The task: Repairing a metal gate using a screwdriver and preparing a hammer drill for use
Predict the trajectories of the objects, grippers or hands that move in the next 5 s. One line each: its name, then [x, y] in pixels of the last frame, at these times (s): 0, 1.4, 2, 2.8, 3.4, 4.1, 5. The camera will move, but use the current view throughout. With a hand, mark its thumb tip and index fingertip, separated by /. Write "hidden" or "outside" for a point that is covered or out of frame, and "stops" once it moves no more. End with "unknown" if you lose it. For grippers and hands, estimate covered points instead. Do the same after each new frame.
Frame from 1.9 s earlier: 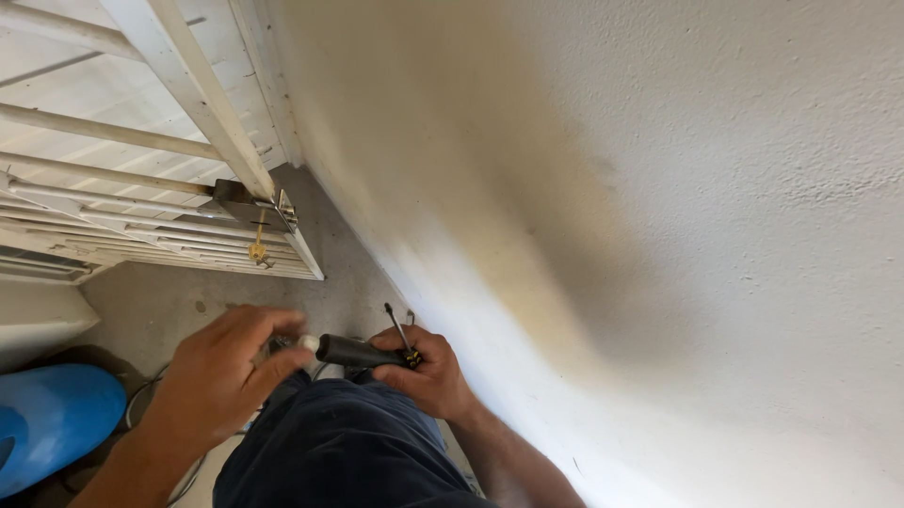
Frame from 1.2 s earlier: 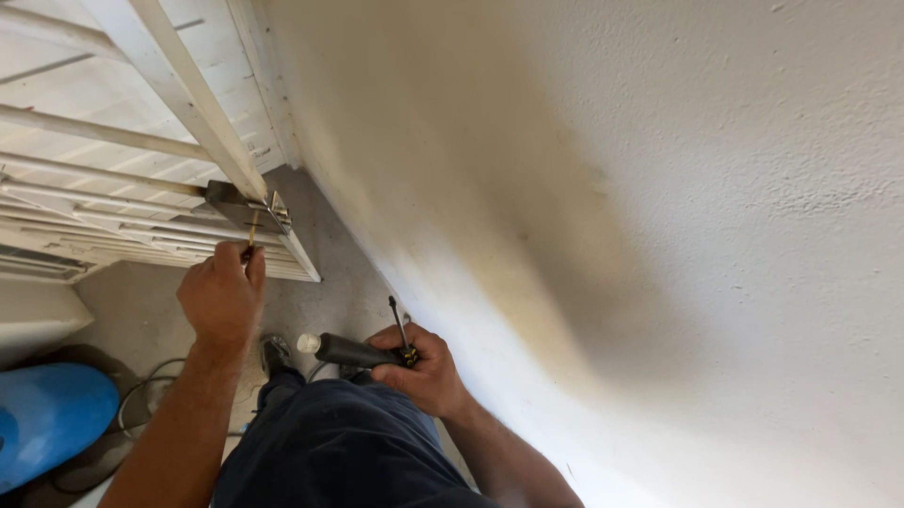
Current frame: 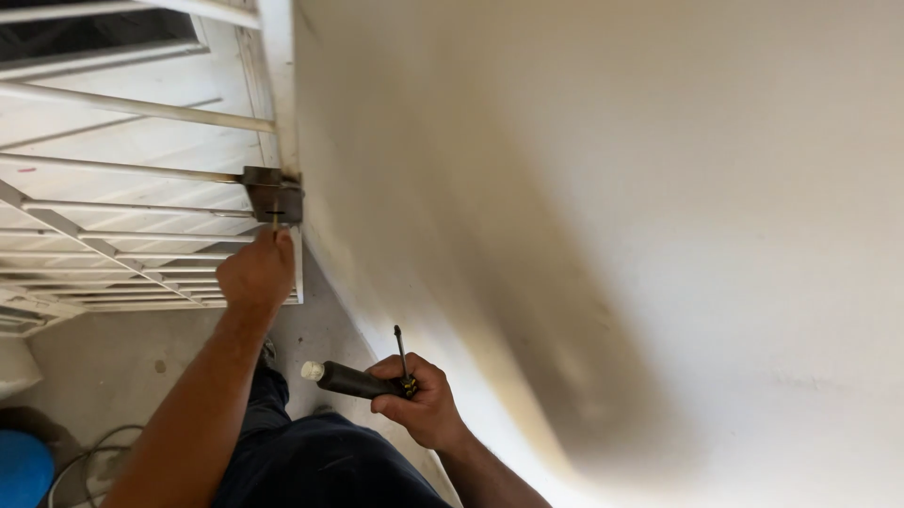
white barred metal gate: [148, 198] [115, 42] [114, 60] [116, 57] [111, 46] [120, 64] [98, 24]
brass gate key: [275, 226] [228, 33] [231, 46] [236, 46] [233, 36] [236, 50] [239, 48]
small black bottle with white cap: [346, 380] [301, 206] [305, 198] [307, 200] [310, 198] [308, 197] [318, 218]
screwdriver with yellow and black handle: [405, 370] [358, 195] [361, 189] [364, 190] [367, 190] [366, 189] [373, 207]
left hand: [281, 232]/[272, 250] [239, 45]/[256, 69] [240, 94]/[233, 85] [241, 53]/[247, 87] [245, 52]/[262, 80] [240, 61]/[253, 90] [243, 67]/[262, 88]
right hand: [372, 404]/[378, 375] [325, 222]/[331, 202] [329, 215]/[332, 194] [332, 217]/[336, 196] [335, 215]/[338, 195] [333, 216]/[336, 193] [348, 233]/[348, 220]

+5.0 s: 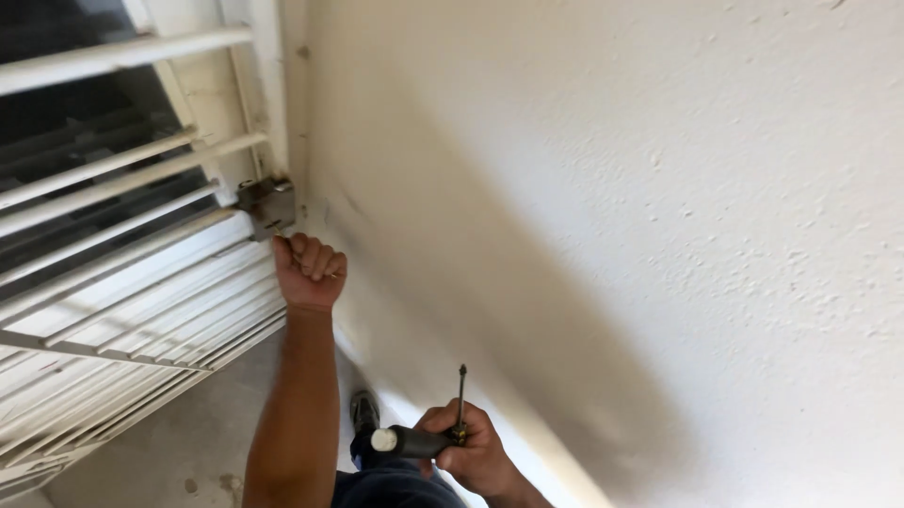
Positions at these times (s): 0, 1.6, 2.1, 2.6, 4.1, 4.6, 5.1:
white barred metal gate: [141, 268] hidden outside stops
small black bottle with white cap: [407, 442] outside outside [263, 446] [277, 388] stops
screwdriver with yellow and black handle: [459, 416] outside [458, 496] [315, 416] [326, 367] stops
right hand: [445, 461]/[434, 431] outside outside [297, 470]/[292, 437] [296, 411]/[300, 381] [301, 415]/[304, 386] [297, 413]/[297, 383]

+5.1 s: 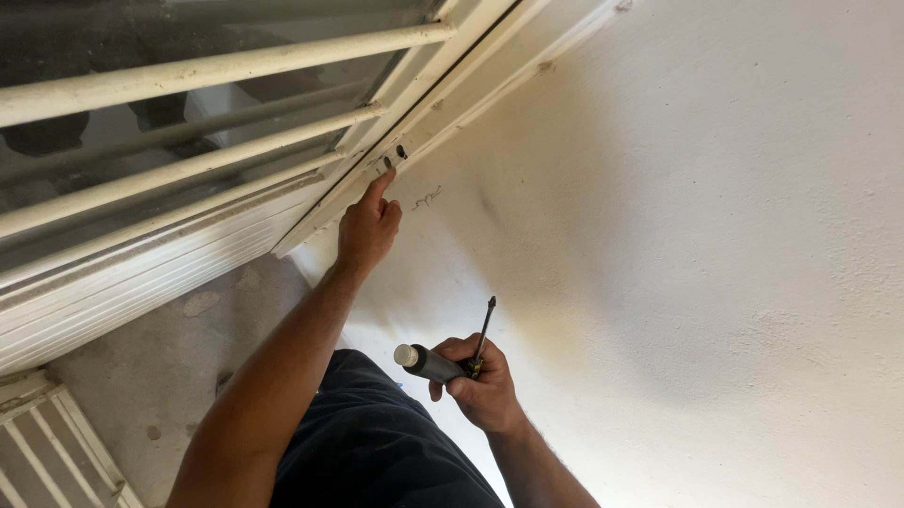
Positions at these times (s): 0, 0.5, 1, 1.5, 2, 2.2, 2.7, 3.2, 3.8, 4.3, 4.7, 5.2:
small black bottle with white cap: [429, 364] [432, 358] [437, 357] [409, 340] [347, 358] [371, 393] [469, 453] outside outside outside outside outside
screwdriver with yellow and black handle: [479, 350] [482, 344] [487, 345] [454, 338] [467, 368] [489, 375] [549, 450] [595, 496] outside outside outside outside
left hand: [392, 206]/[392, 169] [392, 202]/[388, 160] [392, 197]/[398, 164] [415, 361]/[423, 322] [369, 376]/[369, 363] [386, 408]/[388, 397] [477, 473]/[480, 444] outside outside outside outside outside
right hand: [453, 388]/[445, 359] [456, 382]/[450, 354] [461, 382]/[454, 353] [422, 364]/[422, 335] [458, 368]/[446, 373] [483, 377]/[460, 376] [540, 442]/[530, 451] outside/[547, 484] outside outside outside outside

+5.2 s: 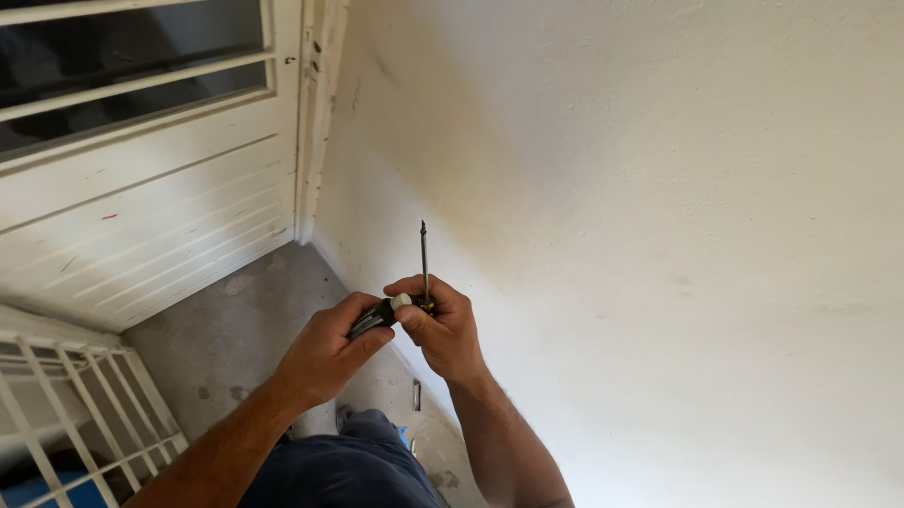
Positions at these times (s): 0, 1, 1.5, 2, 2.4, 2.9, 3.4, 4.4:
small black bottle with white cap: [377, 316] outside outside outside outside outside outside outside
screwdriver with yellow and black handle: [425, 286] [427, 468] outside outside outside outside stops
left hand: [387, 327]/[388, 319] outside outside outside outside outside outside outside
right hand: [402, 310]/[395, 289] [443, 504]/outside outside outside outside outside outside outside

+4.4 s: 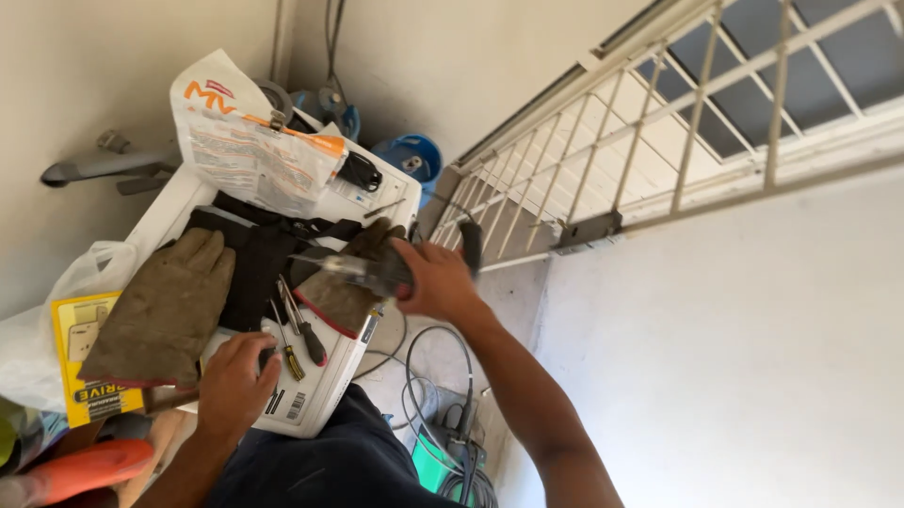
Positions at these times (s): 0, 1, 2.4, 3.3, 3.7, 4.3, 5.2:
small black bottle with white cap: [267, 360] hidden [300, 380] stops
black and red hammer drill: [403, 268] [487, 444] [442, 415] outside outside outside outside
leather work glove with red trim: [343, 289] [372, 253] [267, 312] stops
steel chuck key: [381, 209] hidden [358, 234] outside outside outside outside
thin drill bit: [304, 258] [494, 336] [386, 316] [501, 410] [514, 467] [517, 431] [522, 451]
left hand: [275, 357]/[275, 341] [358, 282]/[350, 287] [398, 383]/[431, 359] [485, 483]/[493, 473] outside/[475, 490] [492, 492]/[478, 480] outside/[495, 491]
right hand: [395, 306]/[393, 239] [469, 468]/[470, 412] [377, 235]/[374, 233] [558, 482]/outside [547, 476]/outside outside/[547, 503] [553, 499]/outside

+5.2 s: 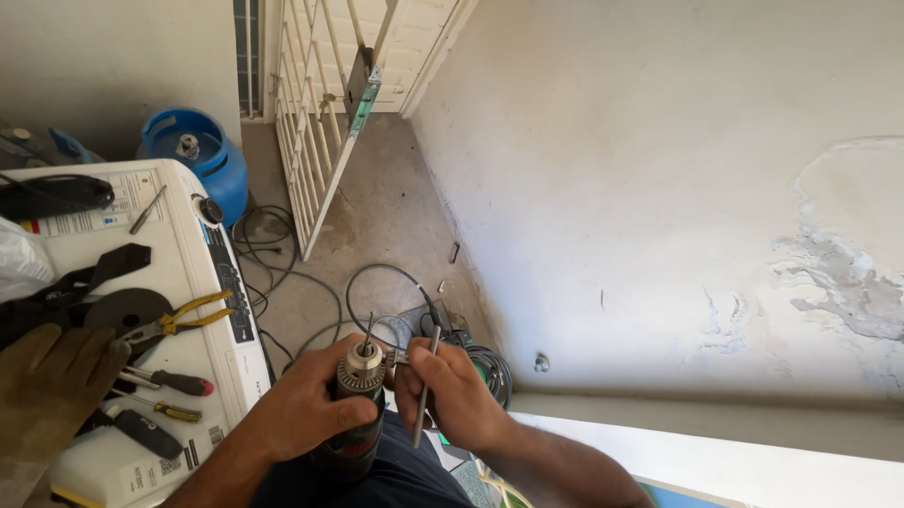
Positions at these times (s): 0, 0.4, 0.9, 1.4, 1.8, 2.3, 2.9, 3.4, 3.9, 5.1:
black and red hammer drill: [353, 421] [367, 410] [365, 409] [361, 402] [370, 393] [384, 389] [400, 383] [386, 369] [373, 400] [365, 403]
steel chuck key: [424, 378] [432, 358] [418, 348] [388, 329] hidden hidden hidden hidden hidden hidden
thin drill bit: [369, 330] [380, 314] [382, 320] [365, 334] [384, 333] [366, 316] [118, 217] [98, 223] stops
thick steel bit: [138, 380] [138, 380] [138, 380] [138, 380] [138, 380] [138, 380] [138, 380] [138, 380] [129, 384] [153, 459]
left hand: [382, 403]/[378, 377] [390, 376]/[380, 374] [383, 369]/[401, 381] [381, 399]/[382, 370] [358, 449]/[363, 309] [347, 319]/[380, 315] [135, 231]/[119, 234] [149, 411]/[146, 425] [147, 374]/[135, 392] [214, 421]/[266, 407]
right hand: [415, 346]/[418, 386] [410, 333]/[422, 383] [396, 368]/[415, 346] [408, 315]/[391, 322] [372, 387]/[361, 397] unknown

